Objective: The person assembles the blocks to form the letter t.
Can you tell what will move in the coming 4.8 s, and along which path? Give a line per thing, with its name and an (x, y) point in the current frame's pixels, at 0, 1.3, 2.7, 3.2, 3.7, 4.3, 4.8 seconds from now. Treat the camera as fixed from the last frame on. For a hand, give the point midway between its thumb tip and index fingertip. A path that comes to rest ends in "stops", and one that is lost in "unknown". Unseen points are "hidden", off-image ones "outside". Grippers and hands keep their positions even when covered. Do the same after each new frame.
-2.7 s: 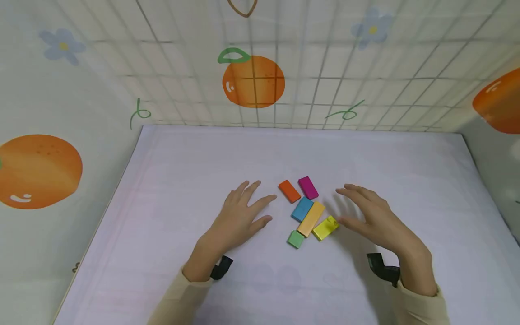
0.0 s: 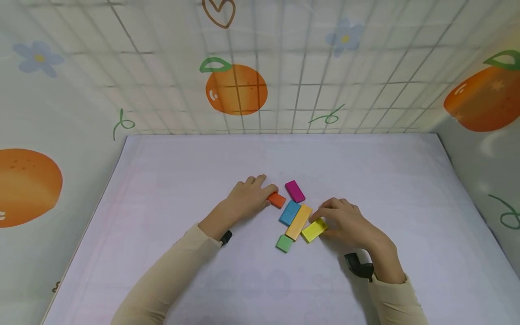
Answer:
red-orange rectangular block: (276, 200) (237, 215) (236, 220) stops
yellow rectangular block: (314, 230) (282, 215) (262, 217) stops
left hand: (271, 197) (233, 216) stops
right hand: (315, 229) (285, 219) (264, 218) (263, 220) (261, 221) (261, 220) (269, 212)

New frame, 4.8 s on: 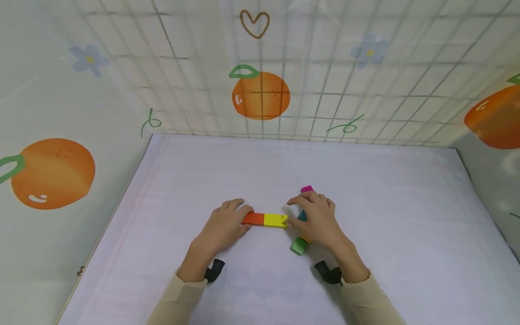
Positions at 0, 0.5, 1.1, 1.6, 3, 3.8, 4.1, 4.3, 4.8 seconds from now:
magenta rectangular block: (307, 190) (307, 190) (307, 190) (307, 190) (310, 193) (298, 194) (290, 195) (284, 196) (271, 199)
right hand: (286, 214) (312, 198) (317, 195) (315, 195) (311, 194) (300, 195) (291, 197) (285, 198) (272, 200)

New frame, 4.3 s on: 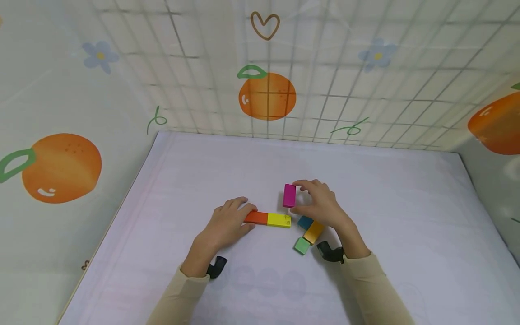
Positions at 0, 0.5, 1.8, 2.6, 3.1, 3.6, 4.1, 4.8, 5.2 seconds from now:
magenta rectangular block: (289, 196) (276, 198) (270, 201) stops
right hand: (289, 197) (276, 199) (270, 203) (270, 203) (271, 202) (283, 201) (303, 210) (320, 226) (319, 230)

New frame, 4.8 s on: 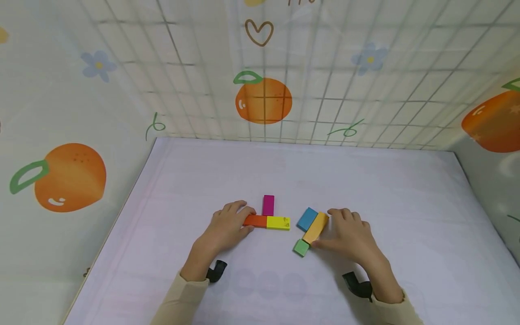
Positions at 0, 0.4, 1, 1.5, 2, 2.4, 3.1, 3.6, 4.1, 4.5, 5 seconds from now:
long light-orange block: (315, 228) (316, 229) (315, 228) (317, 225) (313, 221) (299, 228) (277, 240) (270, 243) (267, 246) stops
right hand: (319, 228) (318, 232) (317, 232) (318, 230) (315, 224) (300, 230) (278, 241) (272, 245) (268, 248) stops

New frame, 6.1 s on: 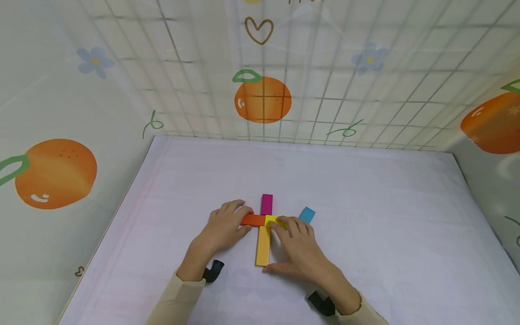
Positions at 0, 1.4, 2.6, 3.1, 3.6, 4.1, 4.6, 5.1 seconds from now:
green square block: hidden (298, 247) (289, 254) (279, 265) (274, 272) (272, 274) stops
right hand: (266, 245) (297, 247) (288, 257) (278, 269) (273, 276) (272, 280) (270, 283) (269, 284)

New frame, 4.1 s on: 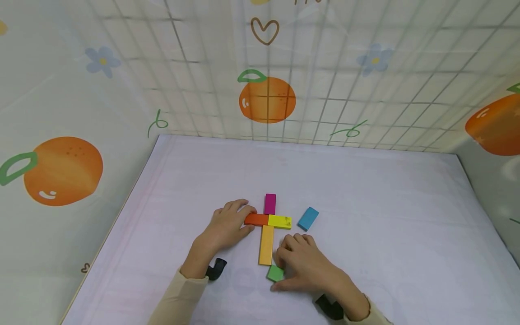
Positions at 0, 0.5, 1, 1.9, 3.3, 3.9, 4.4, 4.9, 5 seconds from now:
blue rectangular block: (308, 218) (308, 218) (308, 218) (308, 218) (308, 219) (309, 224) (310, 228) (306, 242) (305, 243)
right hand: (275, 279) (274, 281) (272, 282) (275, 275) (305, 222) (305, 226) (304, 231) (300, 244) (299, 247)

